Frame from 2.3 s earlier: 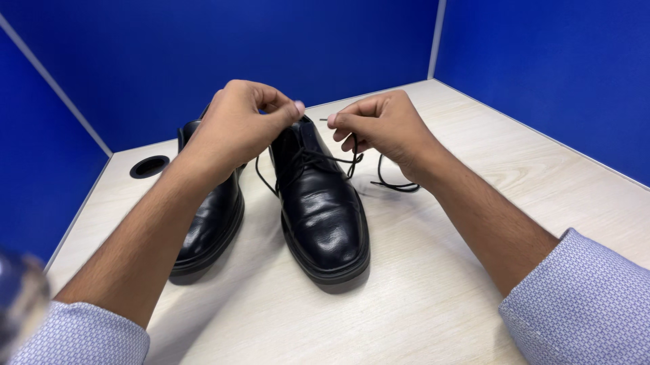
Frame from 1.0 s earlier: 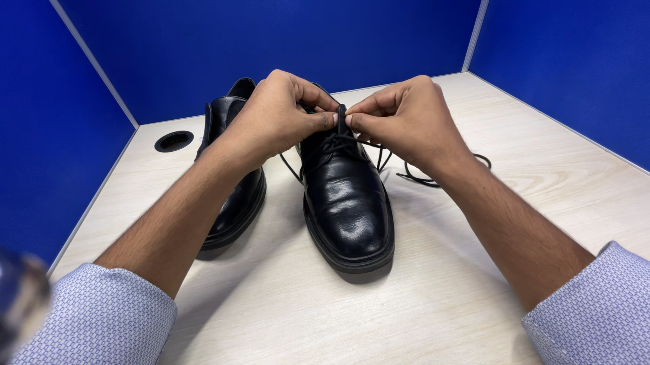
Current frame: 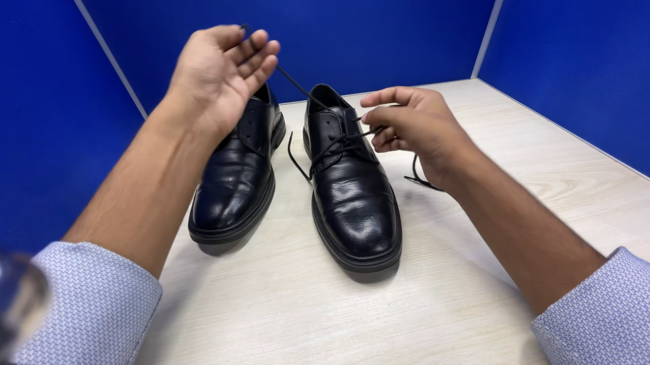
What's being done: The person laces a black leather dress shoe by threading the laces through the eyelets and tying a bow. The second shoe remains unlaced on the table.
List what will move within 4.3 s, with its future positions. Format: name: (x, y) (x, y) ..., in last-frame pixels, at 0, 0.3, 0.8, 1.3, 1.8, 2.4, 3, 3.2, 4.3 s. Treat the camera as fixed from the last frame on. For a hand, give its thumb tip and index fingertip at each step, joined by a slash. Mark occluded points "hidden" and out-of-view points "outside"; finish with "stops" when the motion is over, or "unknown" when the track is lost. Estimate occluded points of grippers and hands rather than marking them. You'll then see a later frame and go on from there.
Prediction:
black shoelace: (335, 140) (334, 104) (336, 101) (348, 110) (347, 136) (335, 140) (309, 127) (306, 134) (322, 183)
left hand: (236, 30)/(250, 32) (319, 38)/(331, 52) (315, 20)/(330, 35) (322, 77)/(321, 69) (326, 151)/(309, 141) (282, 115)/(281, 108) (272, 69)/(266, 62) (233, 61)/(227, 57) (321, 109)/(318, 102)
right hand: (364, 117)/(363, 105) (334, 123)/(336, 107) (330, 115)/(353, 114) (397, 28)/(371, 32) (383, 99)/(375, 106) (351, 113)/(348, 97) (332, 148)/(330, 147) (351, 159)/(348, 164) (337, 98)/(335, 120)

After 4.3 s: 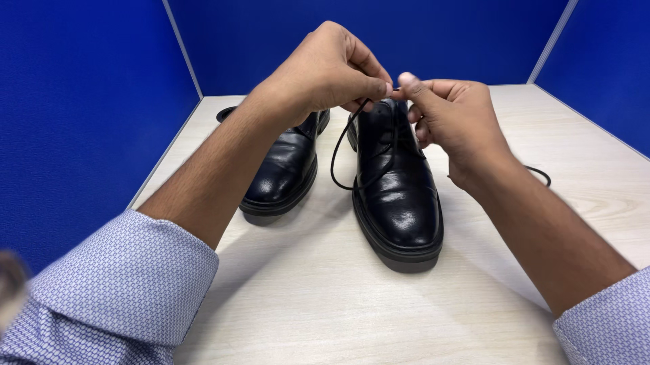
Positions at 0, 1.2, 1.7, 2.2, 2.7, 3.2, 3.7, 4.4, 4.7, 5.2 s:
black shoelace: (371, 167) (362, 171) (376, 160) (377, 155) (381, 143) (385, 138) (401, 119) stops
left hand: (381, 92)/(379, 85) (362, 117)/(356, 110) (362, 118)/(358, 112) (369, 111)/(367, 106) (381, 112)/(375, 100) (391, 100)/(373, 104) (394, 101)/(379, 105) (385, 84)/(384, 87) (384, 75)/(382, 80) (388, 89)/(390, 78)
right hand: (400, 82)/(393, 105) (388, 115)/(383, 117) (407, 111)/(387, 113) (399, 108)/(385, 108) (397, 108)/(383, 110) (402, 98)/(397, 104) (454, 57)/(439, 62) (451, 87)/(447, 87) (418, 106)/(415, 94) (416, 95)/(412, 101)

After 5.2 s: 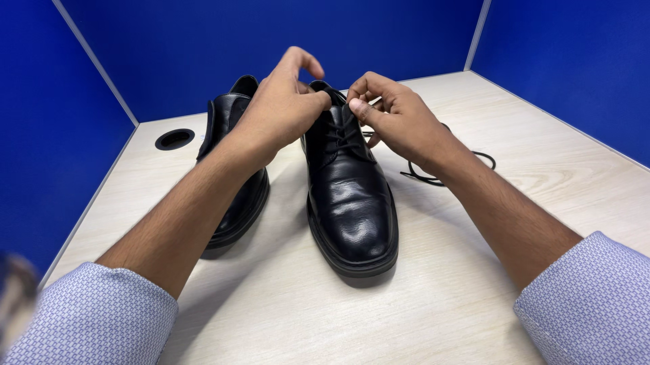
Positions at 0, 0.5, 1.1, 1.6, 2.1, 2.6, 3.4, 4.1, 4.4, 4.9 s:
black shoelace: (341, 127) (343, 129) (341, 116) (335, 95) (342, 118) (341, 126) (338, 117) (341, 118) (340, 117) (331, 132)
left hand: (324, 100)/(325, 88) (346, 103)/(339, 115) (332, 69)/(323, 86) (334, 50)/(331, 71) (246, 62)/(245, 71) (307, 114)/(316, 94) (337, 84)/(335, 103) (325, 101)/(321, 97) (324, 88)/(325, 80) (309, 88)/(307, 97)
right hand: (350, 102)/(349, 108) (351, 122)/(358, 113) (367, 94)/(351, 111) (316, 111)/(321, 122) (419, 84)/(413, 85) (350, 114)/(351, 108) (334, 91)/(343, 92) (329, 75)/(331, 88) (332, 86)/(332, 102) (320, 103)/(328, 94)

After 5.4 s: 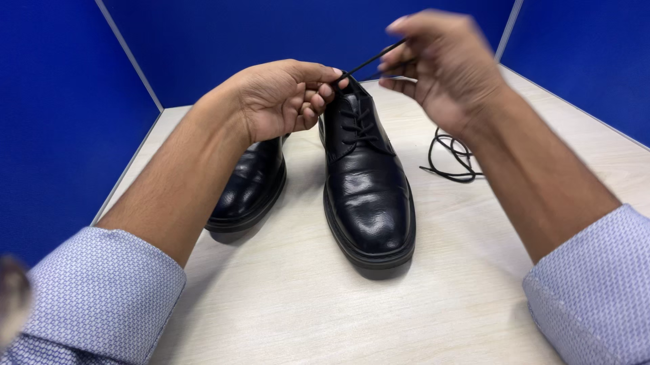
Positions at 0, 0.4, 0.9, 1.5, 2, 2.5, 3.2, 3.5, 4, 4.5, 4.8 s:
left hand: (338, 72)/(339, 88) (342, 74)/(342, 92) (322, 89)/(313, 97) (315, 92)/(300, 82) (356, 80)/(340, 35) (344, 78)/outside (343, 83)/(333, 11) (350, 84)/(350, 80) (355, 94)/(347, 86) (353, 95)/(346, 87) (352, 91)/(350, 80)
right hand: (397, 28)/(408, 44) (370, 76)/(372, 71) (376, 84)/(380, 92) (371, 94)/(374, 93) (377, 87)/(374, 86) (372, 77)/(373, 78) (364, 68)/(367, 75) (370, 65)/(375, 68) (378, 68)/(383, 71) (372, 82)/(375, 85) (374, 75)/(371, 85)

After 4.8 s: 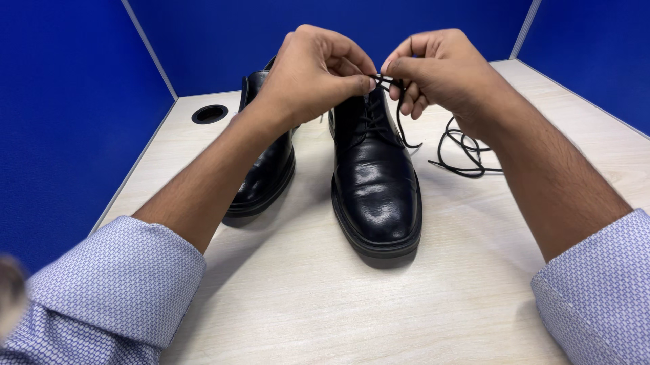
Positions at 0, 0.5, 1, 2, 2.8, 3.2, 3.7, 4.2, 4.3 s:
left hand: (368, 81)/(366, 71) (369, 81)/(368, 70) (373, 80)/(365, 66) (357, 77)/(355, 71) (367, 41)/(365, 24) (353, 63)/(360, 52) (360, 85)/(352, 79) (364, 92)/(354, 77) (370, 90)/(364, 76)
right hand: (390, 66)/(387, 77) (375, 76)/(379, 86) (379, 72)/(379, 83) (376, 67)/(379, 95) (380, 66)/(383, 84) (378, 67)/(384, 88) (393, 62)/(382, 78) (421, 78)/(400, 74) (417, 86)/(400, 76)

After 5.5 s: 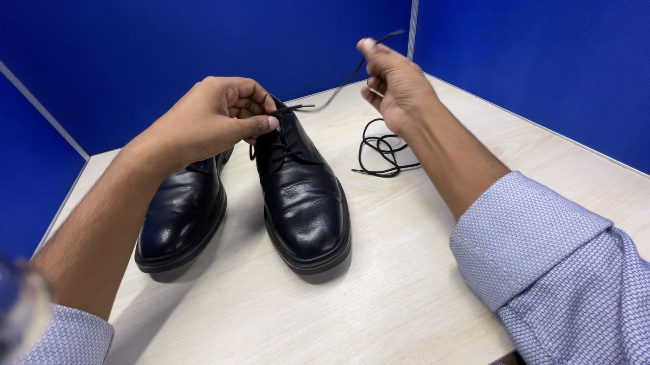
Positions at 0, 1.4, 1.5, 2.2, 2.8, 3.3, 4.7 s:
left hand: (276, 123)/(271, 117) (278, 119)/(276, 111) (278, 119)/(276, 111) (280, 124)/(269, 115) (274, 121)/(259, 113) (278, 117)/(271, 115) (241, 137)/(235, 142)
right hand: (363, 48)/(363, 54) (292, 113)/(290, 107) (292, 115)/(291, 107) (296, 117)/(293, 107) (294, 119)/(291, 109) (296, 116)/(295, 108) (295, 122)/(298, 112)

